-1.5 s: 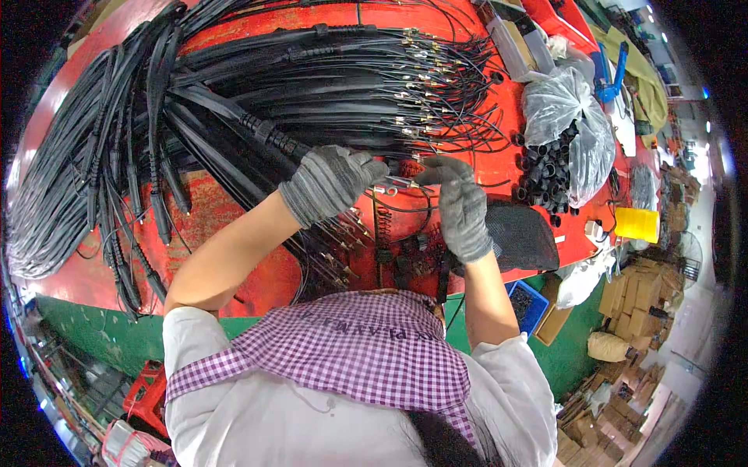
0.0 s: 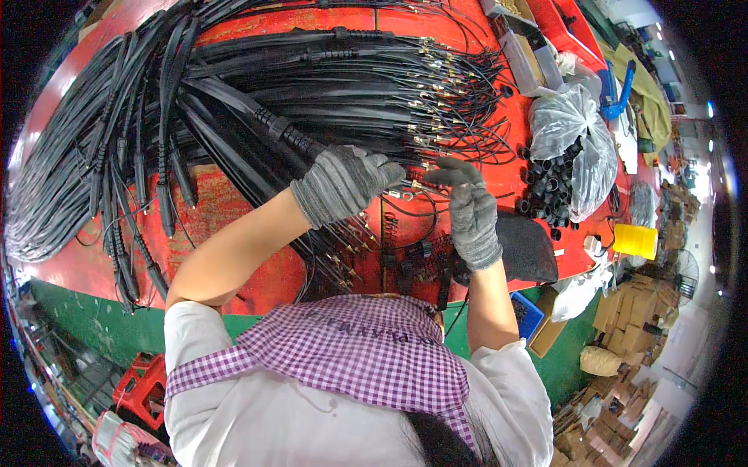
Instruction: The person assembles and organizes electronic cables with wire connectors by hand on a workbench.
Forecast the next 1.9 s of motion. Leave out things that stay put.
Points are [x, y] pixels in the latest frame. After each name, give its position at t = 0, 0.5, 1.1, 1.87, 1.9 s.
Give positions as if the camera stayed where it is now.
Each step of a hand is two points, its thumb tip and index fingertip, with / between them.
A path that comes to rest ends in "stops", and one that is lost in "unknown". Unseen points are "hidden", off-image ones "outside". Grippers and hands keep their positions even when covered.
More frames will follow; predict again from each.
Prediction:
black sleeved cable with ribbed strain relief: [284, 130] [280, 126] [282, 126] [226, 86] [223, 86]
thin metal pin with brass end: [425, 188] [426, 189] [435, 179] [451, 89] [448, 90]
left hand: [384, 184]/[394, 175] [384, 184]/[392, 175] [388, 176]/[396, 166] [405, 113]/[447, 78] [401, 120]/[445, 79]
right hand: [468, 186]/[434, 177] [467, 187]/[443, 163] [442, 180]/[434, 179] [394, 114]/[381, 109] [391, 112]/[380, 109]

